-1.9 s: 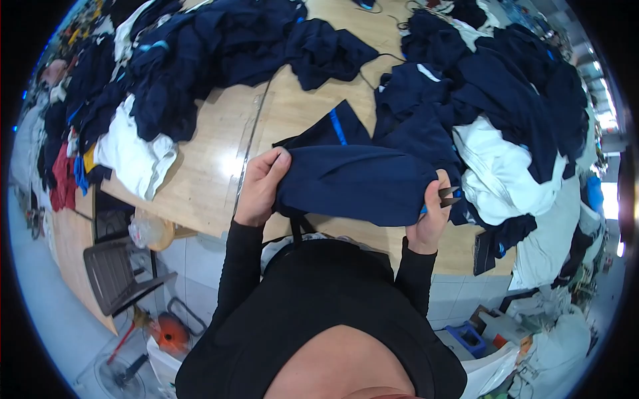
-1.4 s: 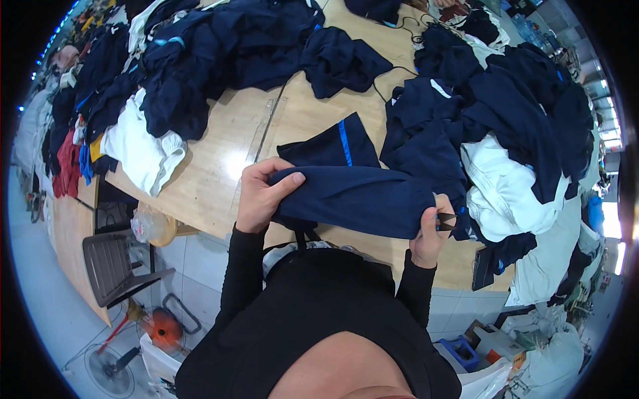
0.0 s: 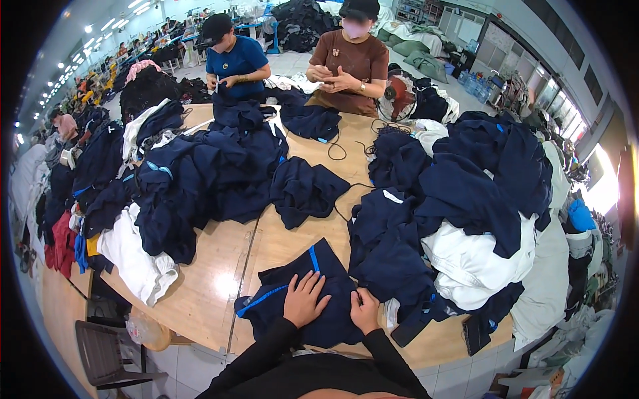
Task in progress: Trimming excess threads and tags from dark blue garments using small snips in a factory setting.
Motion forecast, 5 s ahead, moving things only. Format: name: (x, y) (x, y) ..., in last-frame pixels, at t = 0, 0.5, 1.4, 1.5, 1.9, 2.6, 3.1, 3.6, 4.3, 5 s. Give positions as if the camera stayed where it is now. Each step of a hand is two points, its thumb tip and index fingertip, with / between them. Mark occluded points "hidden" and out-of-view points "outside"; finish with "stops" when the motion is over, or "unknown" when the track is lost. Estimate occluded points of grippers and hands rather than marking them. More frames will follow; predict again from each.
left hand: (331, 297)/(325, 277) (333, 281)/(326, 247) (272, 269)/(258, 248) (270, 272)/(257, 255) (269, 270)/(257, 255) (270, 270)/(258, 256) (271, 269)/(259, 255) (271, 270)/(259, 256) (273, 270)/(260, 255) (294, 268)/(280, 244)

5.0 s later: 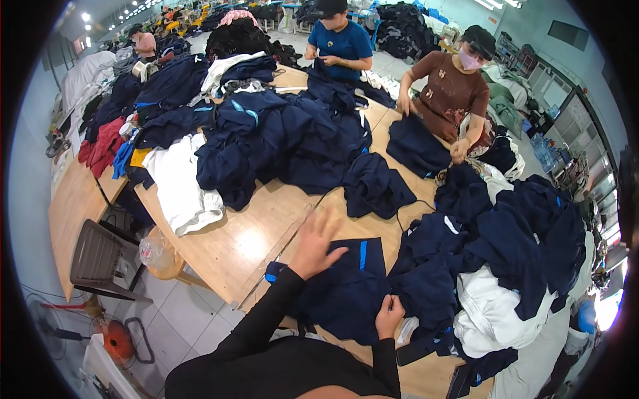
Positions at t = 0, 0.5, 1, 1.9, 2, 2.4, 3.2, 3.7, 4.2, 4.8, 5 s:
navy shorts with blue stripes: (339, 293) (339, 293) (339, 293) (339, 293) (339, 293) (339, 293) (339, 293) (330, 283) (330, 282) (330, 285) (332, 288)
blue-handled thread snips: (390, 303) (389, 304) (390, 303) (388, 301) (386, 304) (388, 303) (389, 304) (384, 313) (379, 322) (394, 307) (379, 305)
left hand: (342, 254)/(340, 227) (334, 227)/(298, 189) (314, 246)/(311, 230) (312, 229)/(310, 214) (304, 214)/(305, 193) (189, 395)/(183, 372) (353, 324)/(364, 308) (280, 259)/(277, 252) (356, 329)/(348, 324) (334, 313)/(324, 265) (335, 322)/(325, 264)
right hand: (388, 295)/(388, 302) (387, 296)/(386, 302) (387, 294)/(387, 301) (385, 294)/(387, 299) (384, 296)/(385, 302) (386, 294)/(386, 301) (386, 295)/(386, 302) (368, 306)/(367, 303) (370, 315)/(373, 314) (378, 302)/(380, 294) (367, 301)/(369, 289)

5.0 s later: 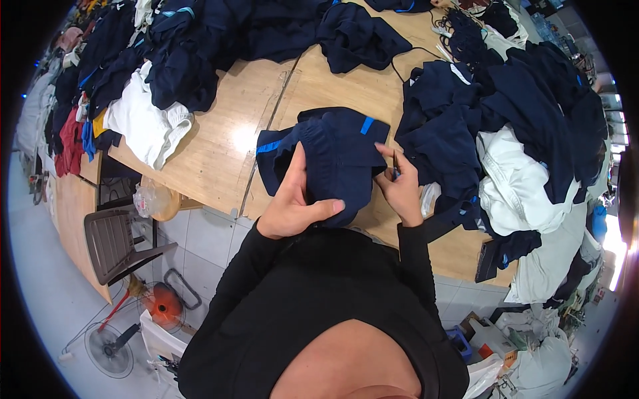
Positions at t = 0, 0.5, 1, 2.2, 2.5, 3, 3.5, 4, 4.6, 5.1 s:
navy shorts with blue stripes: (329, 162) (305, 144) stops
blue-handled thread snips: (393, 174) (441, 192) (401, 231) (411, 248) (409, 249) (400, 256) (401, 254) (406, 251) (406, 253) (406, 257)
left hand: (340, 207)/(312, 132) (235, 146)/(228, 133) (365, 197)/(376, 197) (354, 245)/(345, 234) (351, 252)/(343, 239) (349, 261)/(342, 252) (345, 259)/(337, 252) (347, 250)/(343, 240) (348, 249)/(344, 241) (350, 248)/(349, 241)
right hand: (377, 170)/(378, 154) (425, 181)/(429, 176) (376, 216)/(376, 209) (410, 222)/(377, 235) (411, 217)/(375, 240) (410, 227)/(365, 250) (403, 221)/(362, 253) (406, 220)/(370, 245) (401, 228)/(369, 246) (394, 234)/(367, 251)

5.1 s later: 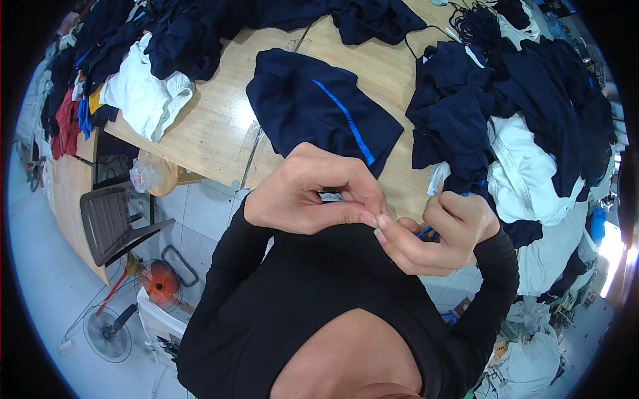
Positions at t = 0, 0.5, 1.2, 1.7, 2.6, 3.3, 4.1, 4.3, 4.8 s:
blue-handled thread snips: (425, 234) (419, 240) (414, 256) (411, 256) (410, 254) (412, 251) (423, 217) (415, 205) (419, 212)
left hand: (367, 222)/(366, 214) (366, 225)/(369, 219) (368, 232)/(369, 219) (367, 235)/(370, 222) (368, 235)/(371, 221) (373, 229)/(372, 214) (391, 172)/(398, 166) (387, 163)/(392, 158) (381, 169)/(383, 163)
right hand: (413, 209)/(384, 227) (406, 213)/(383, 230) (401, 226)/(382, 242) (403, 220)/(378, 246) (405, 216)/(380, 243) (399, 219)/(386, 235) (405, 188)/(401, 183) (400, 178)/(396, 172) (390, 183)/(394, 179)

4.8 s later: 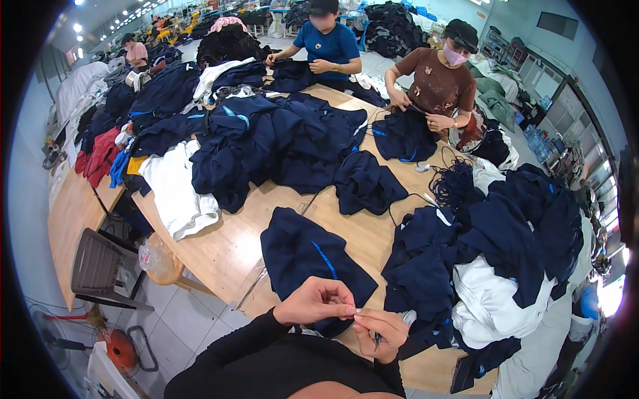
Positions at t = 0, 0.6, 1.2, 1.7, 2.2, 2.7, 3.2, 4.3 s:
blue-handled thread snips: (376, 339) (380, 333) (381, 333) (377, 328) (392, 322) (375, 323) (372, 321) (465, 298)
left hand: (351, 310)/(354, 307) (353, 300)/(359, 300) (357, 316)/(354, 312) (353, 313)/(352, 307) (354, 297)/(355, 295) (346, 285)/(344, 285) (344, 284)/(342, 284) (276, 330)/(338, 296)
right hand: (357, 320)/(359, 316) (359, 316)/(364, 312) (365, 322)/(363, 314) (360, 315)/(361, 309) (374, 322)/(373, 297) (353, 321)/(353, 306) (349, 323)/(348, 307) (461, 277)/(458, 261)

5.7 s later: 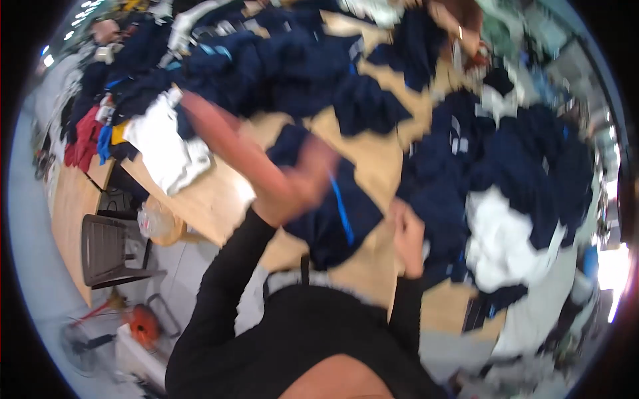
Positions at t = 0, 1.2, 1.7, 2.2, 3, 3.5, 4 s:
navy shorts with blue stripes: (327, 204) (305, 190) (315, 228) (326, 221) (329, 227) (335, 223) (333, 223)
blue-handled thread snips: hidden (379, 251) (414, 255) (398, 273) (402, 270) (392, 269) (421, 268)
left hand: (311, 160)/(244, 144) (274, 227)/(281, 224) (243, 222)/(248, 232) (256, 219)/(272, 204) (341, 277)/(340, 261) (358, 275)/(348, 273) (340, 243)/(350, 237)
right hand: (396, 211)/(393, 202) (382, 228)/(378, 228) (410, 244)/(405, 249) (407, 247)/(405, 256) (384, 264)/(378, 265) (376, 259)/(371, 257) (411, 254)/(402, 243)

